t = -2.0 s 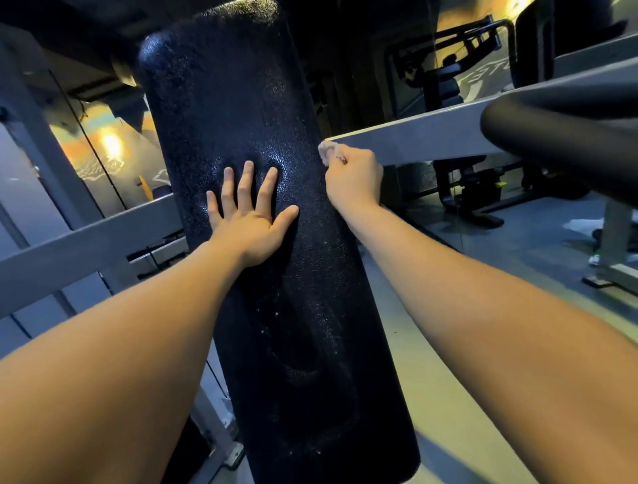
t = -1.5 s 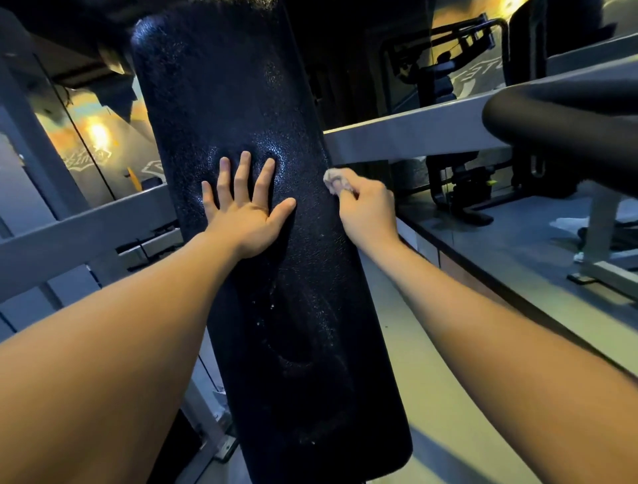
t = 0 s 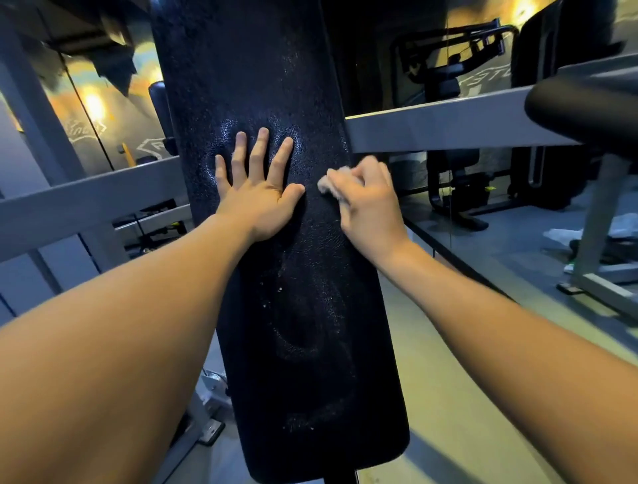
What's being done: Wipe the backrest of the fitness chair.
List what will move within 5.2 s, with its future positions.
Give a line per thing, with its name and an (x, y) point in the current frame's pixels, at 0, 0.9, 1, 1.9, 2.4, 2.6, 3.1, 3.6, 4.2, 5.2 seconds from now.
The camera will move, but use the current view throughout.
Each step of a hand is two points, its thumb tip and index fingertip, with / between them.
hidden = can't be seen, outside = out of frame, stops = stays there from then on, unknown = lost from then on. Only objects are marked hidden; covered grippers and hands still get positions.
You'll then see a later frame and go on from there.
crumpled grayish-white cleaning wipe: (330, 184) (327, 205) (331, 229) (324, 145) (309, 152) (303, 204) (308, 227) (275, 220) (273, 137) (241, 173)
left hand: (299, 183)/(287, 138) (296, 185)/(287, 138) (293, 186)/(287, 138) (290, 185)/(286, 138) (285, 185)/(286, 138) (284, 188)/(285, 139) (242, 235)/(228, 191) (246, 243)/(231, 198) (246, 243)/(229, 197) (247, 242)/(225, 195)
right hand: (346, 189)/(334, 182) (334, 212)/(343, 203) (340, 234)/(348, 229) (330, 144)/(337, 144) (322, 156)/(320, 153) (318, 208)/(316, 207) (322, 227)/(331, 223) (290, 227)/(291, 226) (283, 136)/(289, 130) (261, 183)/(257, 178)

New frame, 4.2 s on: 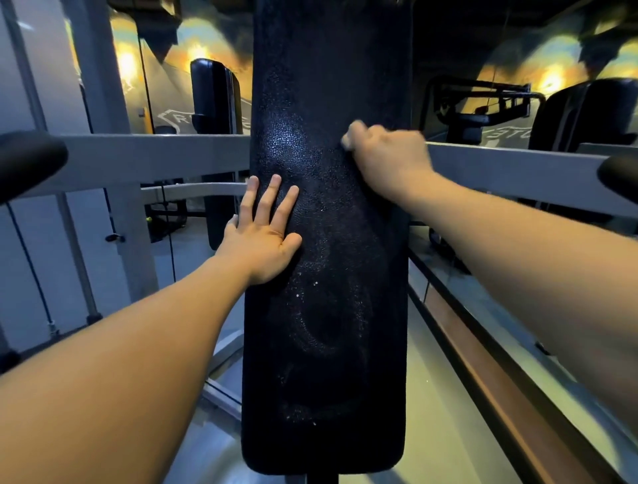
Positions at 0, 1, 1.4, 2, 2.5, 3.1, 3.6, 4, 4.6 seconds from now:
crumpled grayish-white cleaning wipe: (347, 142) (308, 167) (301, 231) (348, 193) (327, 250) (384, 208) (393, 225) (368, 267) (284, 229)
left hand: (296, 233)/(291, 186) (297, 232)/(287, 183) (295, 230)/(286, 184) (295, 233)/(287, 185) (296, 233)/(287, 184) (296, 233)/(288, 184) (296, 234)/(287, 185) (298, 237)/(290, 187) (260, 289)/(242, 250)
right hand: (358, 143)/(362, 140) (324, 180)/(321, 175) (317, 234)/(317, 234) (359, 201)/(360, 196) (344, 262)/(341, 258) (395, 213)/(398, 212) (403, 233)/(409, 230) (373, 271)/(387, 278) (300, 243)/(292, 228)

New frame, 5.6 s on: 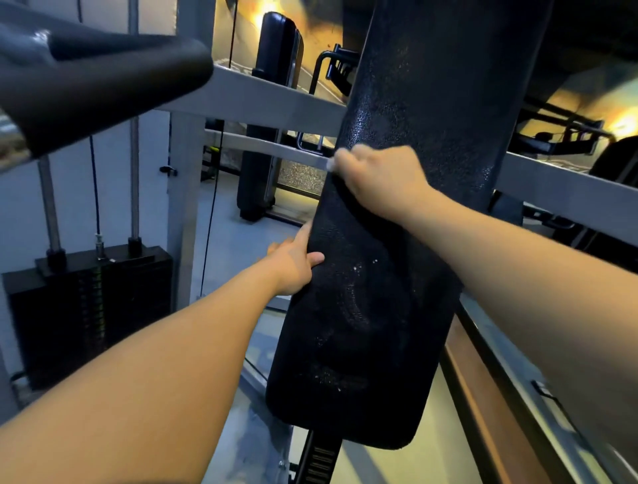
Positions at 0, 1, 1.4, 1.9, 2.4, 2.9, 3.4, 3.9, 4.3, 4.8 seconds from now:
crumpled grayish-white cleaning wipe: (332, 165) (369, 181) (377, 186) (356, 265) (373, 257) (345, 285) (336, 282) (315, 234) (294, 161) (338, 126)
left hand: (313, 255)/(311, 214) (312, 252)/(307, 221) (306, 253)/(309, 223) (335, 248)/(323, 245) (356, 256)/(345, 272) (347, 255)/(353, 268) (325, 269)/(312, 275) (302, 209)/(318, 207) (287, 176)/(301, 167) (340, 137)/(359, 137)
right hand: (350, 165)/(353, 160) (377, 191)/(372, 182) (386, 200)/(386, 192) (363, 214)/(370, 226) (376, 201)/(363, 215) (364, 248)/(381, 261) (357, 262)/(353, 256) (353, 241)/(359, 248) (385, 179)/(398, 177) (386, 177)/(400, 180)

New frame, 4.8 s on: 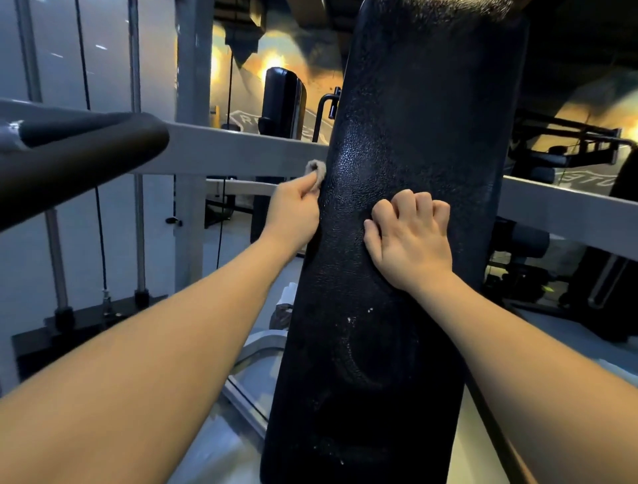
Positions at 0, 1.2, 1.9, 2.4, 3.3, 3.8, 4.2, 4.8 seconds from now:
crumpled grayish-white cleaning wipe: (316, 173) (323, 222) (326, 126) (321, 141) (297, 283) (289, 288) (286, 303) (296, 320)
left hand: (320, 183)/(339, 182) (312, 254)/(332, 223) (323, 146)/(335, 135) (322, 157)/(336, 148) (288, 314)/(304, 278) (283, 307)/(297, 285) (279, 322)/(291, 297) (281, 350)/(307, 320)
right hand: (372, 220)/(388, 220) (372, 222)/(387, 220) (374, 220)/(388, 219) (372, 222)/(388, 219) (371, 223)/(386, 217) (362, 234)/(378, 227) stops

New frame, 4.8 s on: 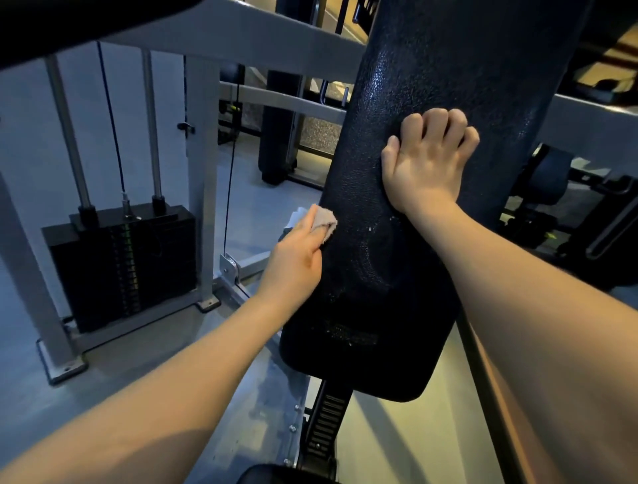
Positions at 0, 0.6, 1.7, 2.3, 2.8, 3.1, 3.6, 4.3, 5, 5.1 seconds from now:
crumpled grayish-white cleaning wipe: (321, 222) (333, 226) (439, 236) (448, 150) (388, 189) (455, 137) (366, 209) (395, 131) (327, 235) (328, 247)
left hand: (306, 247)/(331, 223) (321, 250)/(342, 226) (354, 224)/(353, 227) (342, 237)/(348, 152) (344, 231)/(346, 145) (342, 233)/(346, 146) (340, 233)/(346, 150) (327, 245)/(302, 187) (309, 251)/(311, 250) (311, 250)/(309, 254)
right hand: (396, 141)/(415, 134) (396, 143)/(413, 136) (466, 205)/(464, 250) (446, 170)/(456, 146) (405, 207)/(390, 188) (432, 155)/(459, 125) (381, 223)/(366, 210) (413, 142)/(397, 136) (342, 249)/(327, 241) (344, 250)/(331, 248)

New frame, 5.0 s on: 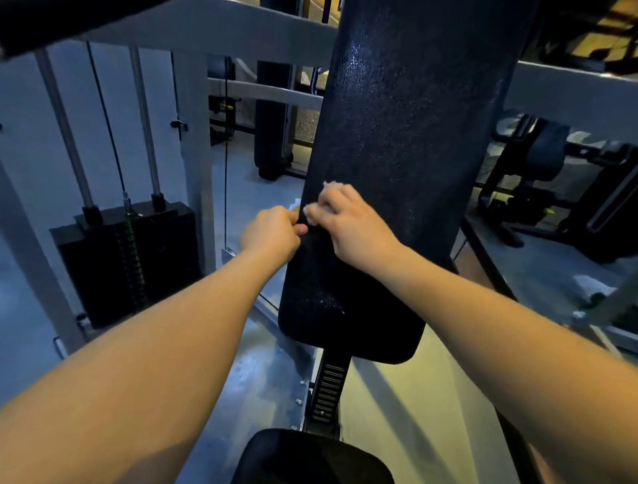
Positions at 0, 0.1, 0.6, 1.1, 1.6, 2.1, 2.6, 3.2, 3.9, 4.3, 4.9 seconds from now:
crumpled grayish-white cleaning wipe: (314, 209) (315, 219) (340, 197) (362, 192) (363, 203) (362, 238) (382, 272) (425, 166) (404, 253) (425, 246) (446, 264)
left hand: (300, 227)/(302, 226) (301, 226)/(299, 230) (299, 223)/(297, 230) (298, 224)/(296, 220) (318, 236)/(325, 181) (317, 239)/(322, 184) (363, 228)/(367, 185) (366, 233)/(372, 176) (391, 234)/(370, 180) (399, 245)/(370, 182) (394, 243)/(369, 183)
right hand: (328, 221)/(315, 215) (330, 222)/(318, 221) (353, 209)/(338, 204) (379, 199)/(368, 188) (382, 214)/(369, 200) (381, 253)/(367, 237) (398, 286)/(383, 276) (441, 177)/(427, 172) (424, 262)/(409, 253) (444, 257)/(430, 248) (455, 273)/(446, 256)

